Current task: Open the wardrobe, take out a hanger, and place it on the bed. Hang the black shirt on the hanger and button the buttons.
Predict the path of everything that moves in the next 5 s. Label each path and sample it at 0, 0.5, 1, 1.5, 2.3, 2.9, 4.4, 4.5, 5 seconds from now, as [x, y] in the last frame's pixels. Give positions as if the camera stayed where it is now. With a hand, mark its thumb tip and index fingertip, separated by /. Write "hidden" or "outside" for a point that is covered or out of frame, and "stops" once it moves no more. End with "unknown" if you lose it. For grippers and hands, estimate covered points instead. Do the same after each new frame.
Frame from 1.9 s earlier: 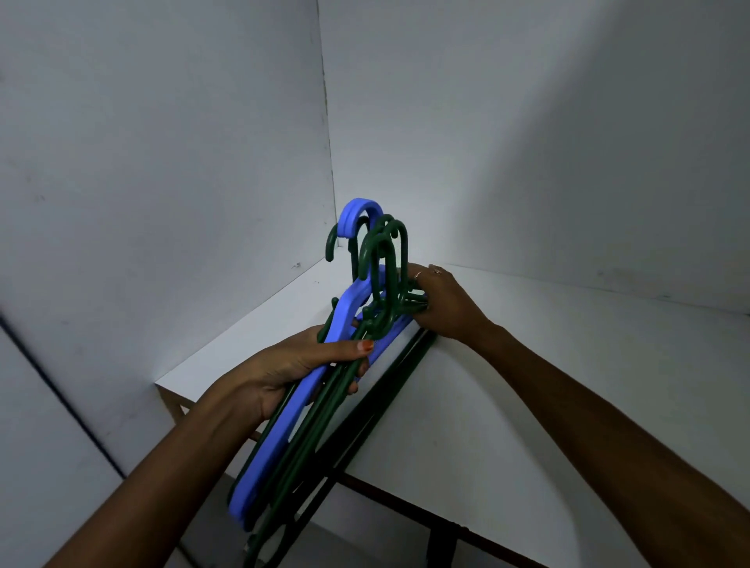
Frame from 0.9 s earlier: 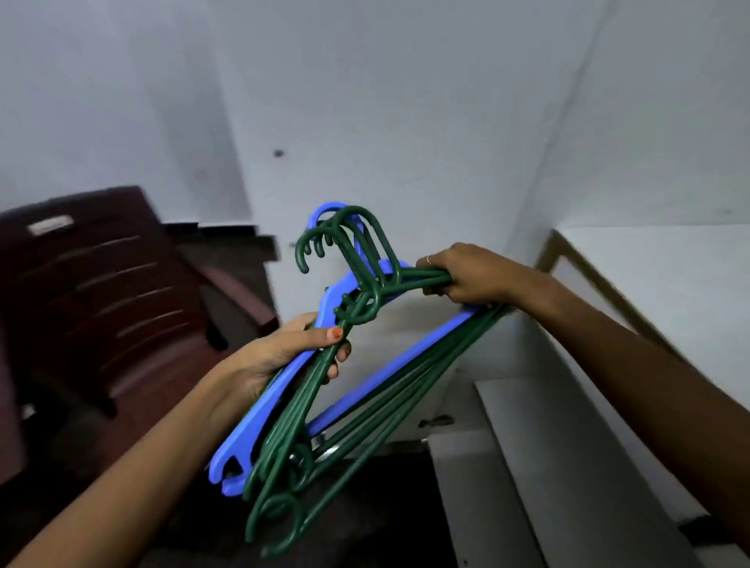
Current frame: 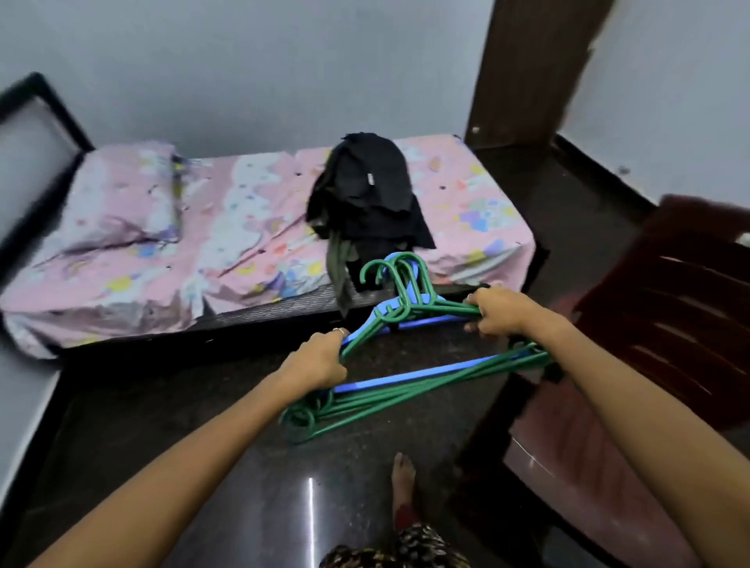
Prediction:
bunch of green and blue hangers: [404, 351] [344, 246] [287, 215] [244, 182] [246, 189] [258, 178] stops
left hand: [337, 368]/[348, 340] [279, 257]/[282, 248] [226, 219]/[227, 213] [190, 187]/[194, 187] [214, 185]/[217, 185] [230, 174]/[230, 168] [292, 209]/[296, 201] [290, 209]/[297, 200] [278, 199]/[286, 184]
right hand: [464, 327]/[465, 306] [385, 236]/[388, 228] [334, 206]/[328, 205] [286, 172]/[282, 170] [273, 184]/[273, 185] [283, 164]/[285, 167] [288, 208]/[301, 192] [291, 206]/[302, 192] [299, 222]/[310, 216]

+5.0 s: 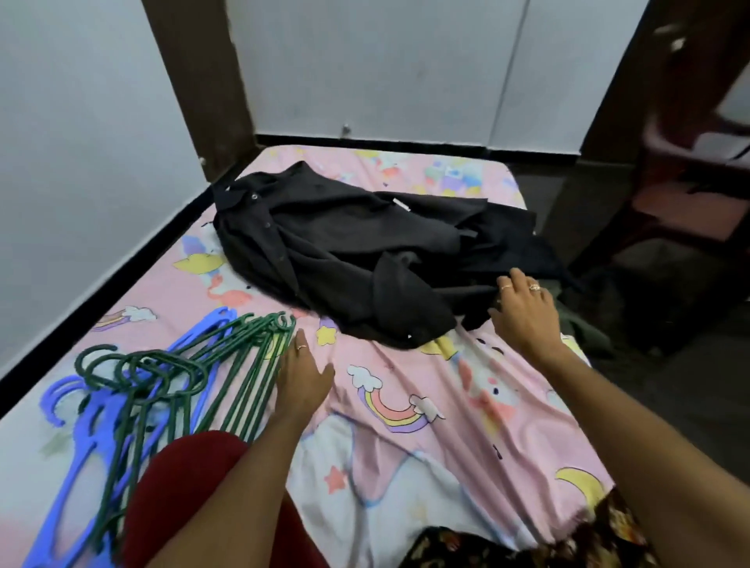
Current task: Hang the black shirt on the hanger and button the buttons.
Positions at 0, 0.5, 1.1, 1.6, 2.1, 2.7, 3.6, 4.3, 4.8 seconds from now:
black button-up shirt: [352, 246] [352, 246] [384, 212] [452, 330] [423, 554] [390, 496] [369, 473] [427, 428] [400, 407]
green plastic hanger: hidden hidden hidden hidden hidden hidden [235, 282] [513, 240] [444, 269]
left hand: [331, 365]/[297, 330] [420, 322]/[448, 283] [348, 263]/[325, 230] [262, 452]/[274, 425] outside [198, 422]/[149, 414] [201, 269]/[211, 251] [334, 331]/[304, 329] [264, 240]/[270, 234]
right hand: [494, 316]/[505, 285] [484, 253]/[473, 210] [491, 142]/[472, 127] unknown

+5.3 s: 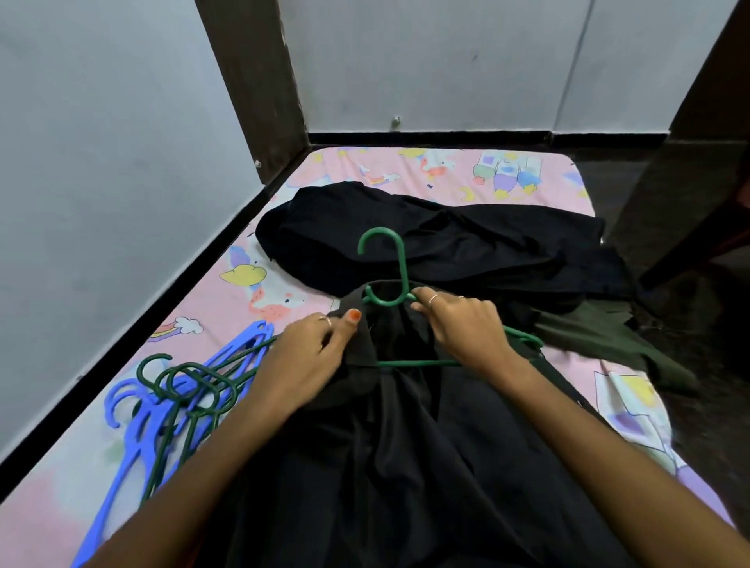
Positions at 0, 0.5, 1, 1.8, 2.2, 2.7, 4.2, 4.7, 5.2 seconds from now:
black button-up shirt: [404, 451] [418, 450] [422, 442] [489, 426] [525, 434] hidden outside hidden hidden
green plastic hanger: [389, 328] [375, 317] [355, 310] [416, 300] [484, 162] hidden hidden hidden hidden
left hand: [358, 312]/[343, 347] [353, 312]/[356, 304] [338, 300]/[335, 308] [393, 286]/[391, 265] [451, 99]/[434, 84] unknown
right hand: [415, 302]/[417, 292] [393, 284]/[399, 272] [445, 333]/[466, 318] [588, 201]/[586, 197] outside unknown

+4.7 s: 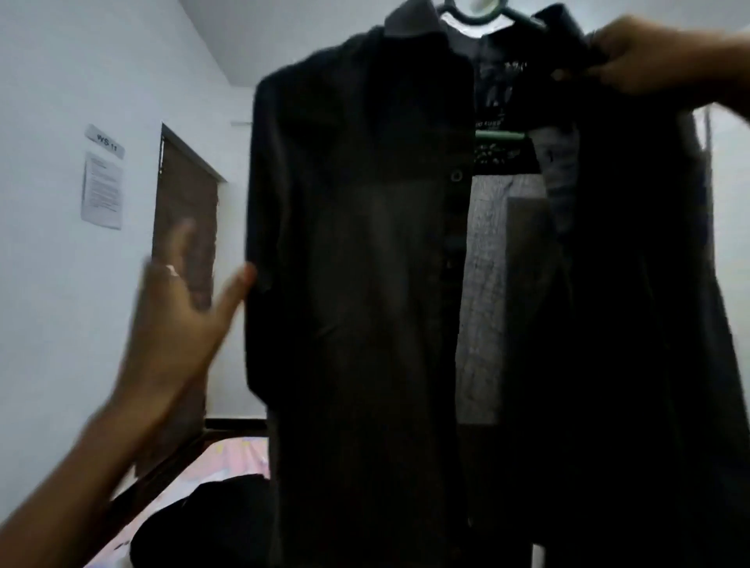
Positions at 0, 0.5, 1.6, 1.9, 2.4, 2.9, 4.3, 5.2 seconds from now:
black button-up shirt: [449, 353] [428, 335] outside outside outside outside outside outside
green plastic hanger: [467, 138] [451, 101] outside outside stops
left hand: [255, 263]/[195, 220] [315, 77]/[265, 117] outside outside outside outside outside outside

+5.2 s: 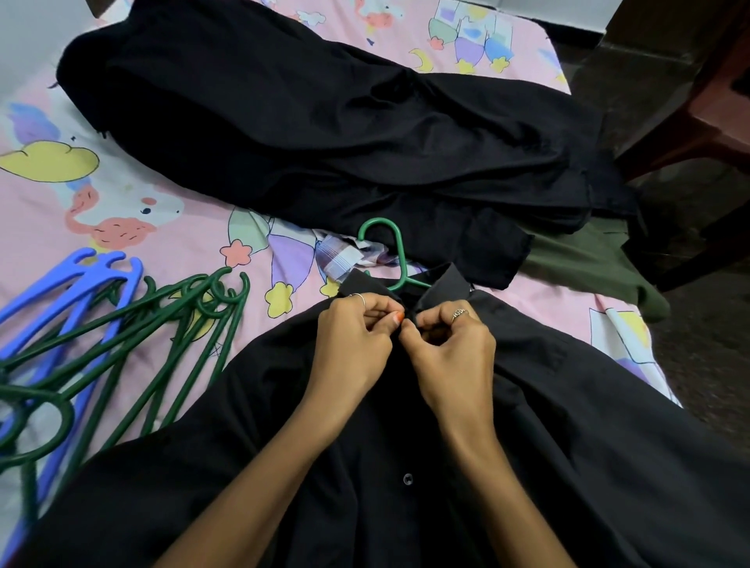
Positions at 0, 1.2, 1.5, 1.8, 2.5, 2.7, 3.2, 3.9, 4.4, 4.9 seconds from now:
black button-up shirt: [404, 457] [401, 457] [400, 459] [399, 459] [401, 462] [404, 462] [416, 501] [414, 524] [418, 519] [422, 534]
left hand: [396, 315]/[403, 313] [399, 313]/[404, 303] [406, 313]/[411, 305] [405, 309]/[406, 307] [388, 304]/[394, 303] [393, 305]/[394, 304] [377, 328]/[383, 324] [404, 397]/[401, 394] [404, 395]/[399, 397] [401, 407]/[398, 398]
right hand: [404, 319]/[414, 334] [411, 321]/[403, 320] [409, 316]/[406, 319] [404, 312]/[403, 320] [404, 315]/[402, 316] [403, 320]/[399, 317] [424, 331]/[429, 334] [425, 438]/[432, 430] [434, 391]/[432, 378] [441, 404]/[445, 405]

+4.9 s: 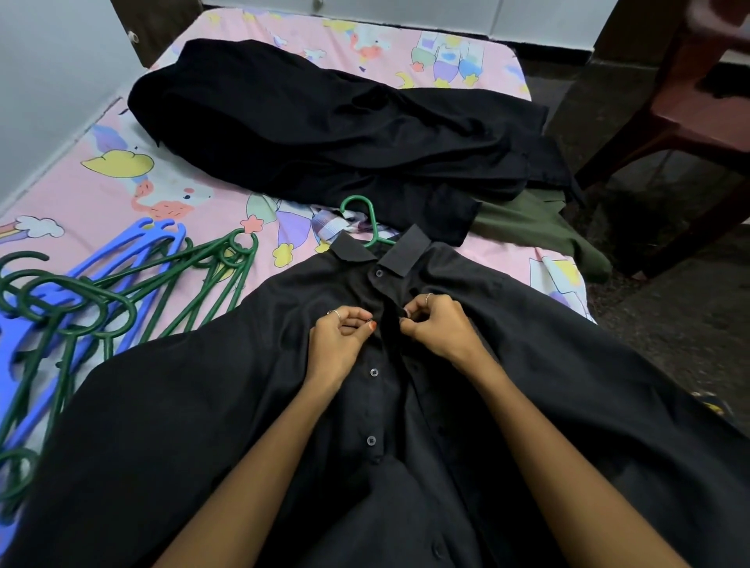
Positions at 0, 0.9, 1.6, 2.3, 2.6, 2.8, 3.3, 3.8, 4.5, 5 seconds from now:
black button-up shirt: [387, 416] [378, 409] [381, 404] [374, 408] [374, 408] [374, 408] [386, 419] [392, 443] [405, 453] [404, 453]
left hand: [372, 326]/[370, 319] [374, 332]/[379, 324] [374, 326]/[376, 321] [374, 322]/[384, 326] [375, 319]/[382, 321] [374, 317]/[381, 320] [367, 338]/[374, 330] [383, 386]/[378, 380] [385, 387]/[391, 386] [391, 381]/[397, 379]
right hand: [401, 321]/[405, 323] [385, 330]/[388, 327] [385, 316]/[380, 322] [378, 326]/[377, 329] [383, 322]/[378, 324] [376, 319]/[374, 322] [405, 343]/[414, 344] [409, 378]/[420, 361] [422, 374]/[416, 368] [422, 362]/[421, 367]

